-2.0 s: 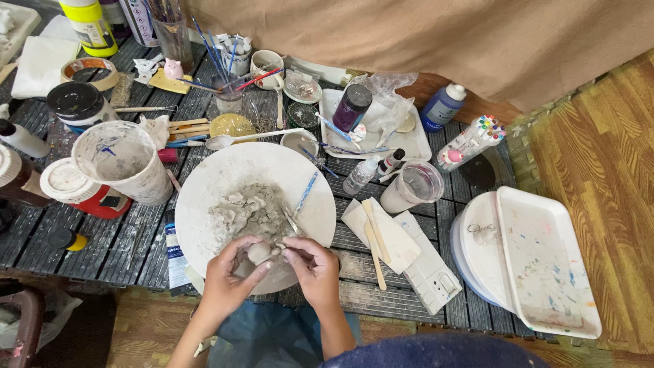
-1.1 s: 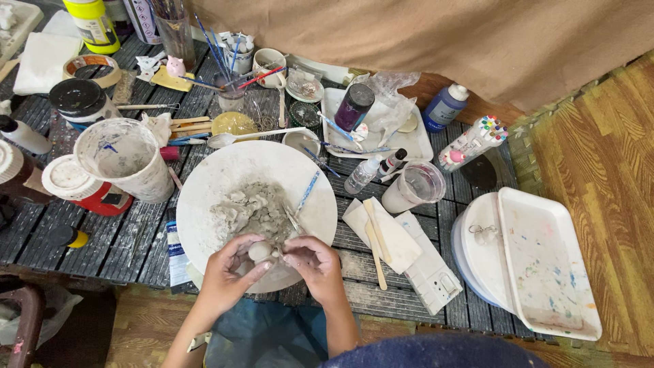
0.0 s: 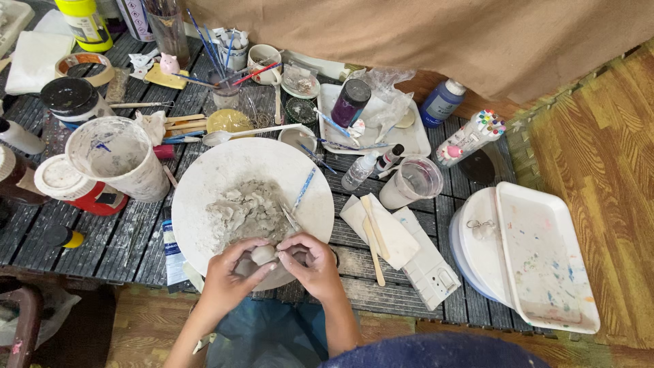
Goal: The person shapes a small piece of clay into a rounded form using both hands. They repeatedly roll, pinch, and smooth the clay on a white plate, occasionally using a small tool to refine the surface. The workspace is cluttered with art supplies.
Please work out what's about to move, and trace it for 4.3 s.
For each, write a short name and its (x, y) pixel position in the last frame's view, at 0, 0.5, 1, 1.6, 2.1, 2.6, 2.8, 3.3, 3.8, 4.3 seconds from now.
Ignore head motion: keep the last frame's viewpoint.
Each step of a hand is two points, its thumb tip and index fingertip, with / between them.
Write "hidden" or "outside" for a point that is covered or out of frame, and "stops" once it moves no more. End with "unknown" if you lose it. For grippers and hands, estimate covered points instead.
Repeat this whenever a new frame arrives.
right hand: (281, 256)/(282, 246) (283, 256)/(284, 246) (282, 256)/(284, 240) (286, 255)/(287, 246) (288, 255)/(285, 245) (285, 254)/(279, 244) (285, 256)/(279, 243) (283, 259)/(283, 240) (283, 256)/(286, 233) (283, 257)/(287, 245)

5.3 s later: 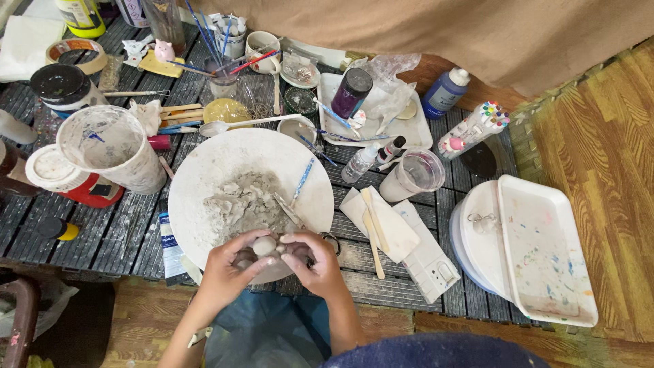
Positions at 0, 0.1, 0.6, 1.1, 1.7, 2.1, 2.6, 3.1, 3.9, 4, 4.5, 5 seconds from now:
gray clay figurine: (264, 246) (263, 245) (264, 246) (265, 245) (265, 246) (270, 251) (266, 253) (271, 253) (271, 254) stops
metal scissors: (293, 216) (293, 216) (293, 216) (293, 216) (314, 207) stops
left hand: (272, 263)/(269, 233) (270, 261)/(268, 233) (270, 263)/(269, 235) (272, 261)/(270, 233) (281, 265)/(274, 224) (279, 268)/(268, 232) (276, 277)/(263, 234) (277, 272)/(265, 236) (278, 272)/(265, 238) (277, 275)/(267, 239) (278, 282)/(269, 241) (275, 278)/(272, 242)
right hand: (286, 255)/(285, 244) (286, 255)/(285, 245) (283, 254)/(284, 245) (284, 254)/(284, 245) (297, 230)/(296, 221) (284, 248)/(284, 235) (283, 252)/(281, 242) (286, 248)/(285, 238) (290, 247)/(283, 241) (286, 250)/(282, 243) (286, 253)/(283, 246) (287, 256)/(285, 248)

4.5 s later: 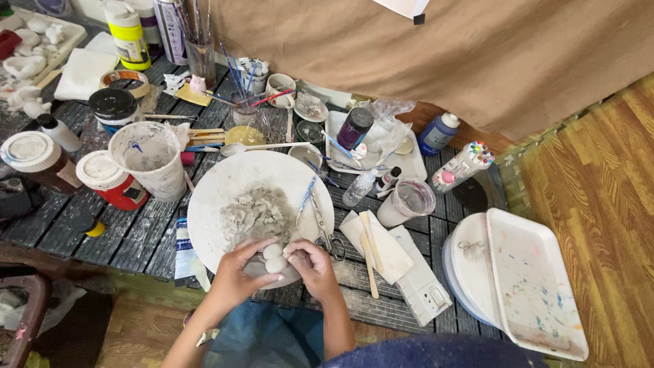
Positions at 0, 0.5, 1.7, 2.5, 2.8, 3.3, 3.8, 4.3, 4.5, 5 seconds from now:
gray clay figurine: (274, 259) (275, 259) (273, 254) (272, 251) (270, 248) (268, 247) (268, 246) (270, 248) stops
left hand: (281, 279)/(276, 240) (279, 275)/(279, 242) (277, 271)/(276, 236) (277, 266)/(273, 234) stops
right hand: (290, 257)/(288, 251) (291, 260)/(289, 252) (285, 257)/(285, 251) (287, 252)/(287, 239) (294, 247)/(286, 241) (293, 247)/(290, 236) (292, 248)/(295, 233) (286, 249)/(285, 238) (283, 250)/(284, 245) (285, 252)/(284, 246)

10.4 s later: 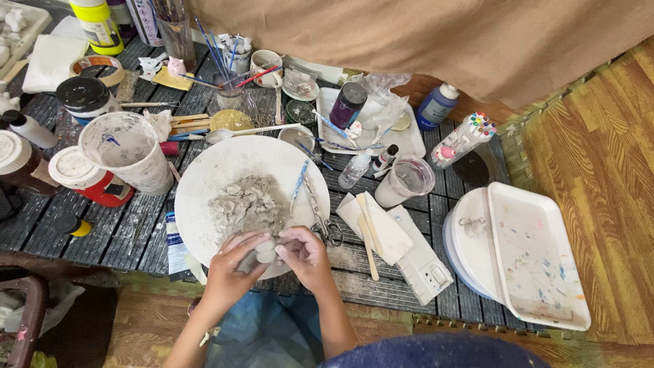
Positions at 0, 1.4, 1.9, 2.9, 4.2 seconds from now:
left hand: (268, 263)/(266, 235) (263, 255)/(262, 233) (271, 259)/(258, 227) (268, 254)/(255, 228) (269, 262)/(262, 237)
right hand: (280, 249)/(280, 237) (278, 242)/(280, 222) (275, 253)/(278, 230) (274, 247)/(275, 230) (279, 244)/(277, 237)

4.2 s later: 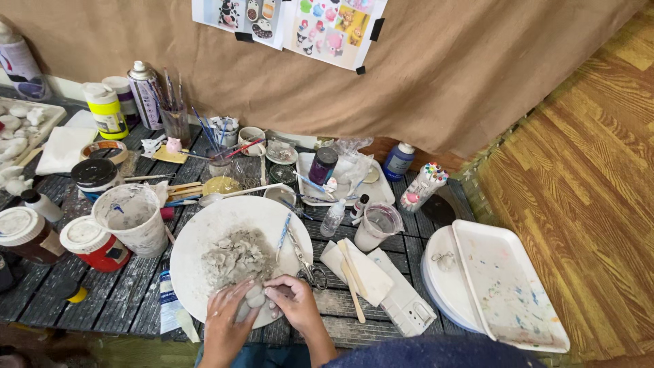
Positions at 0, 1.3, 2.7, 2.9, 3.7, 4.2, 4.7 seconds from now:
gray clay figurine: (255, 296) (275, 253) (276, 253) (275, 253) (275, 253) (276, 257) (274, 259)
small bit of gray clay: hidden hidden (232, 283) (244, 289) (249, 296) (248, 285) (258, 287)
left hand: (257, 308)/(251, 282) (219, 262)/(208, 240) (233, 292)/(233, 276) (243, 295)/(241, 281) (252, 302)/(248, 289) (246, 295)/(246, 277) (258, 298)/(256, 279)
right hand: (267, 291)/(265, 284) (276, 263)/(273, 251) (280, 262)/(275, 250) (280, 262)/(274, 251) (277, 262)/(274, 245) (273, 266)/(275, 247) (273, 271)/(273, 253)

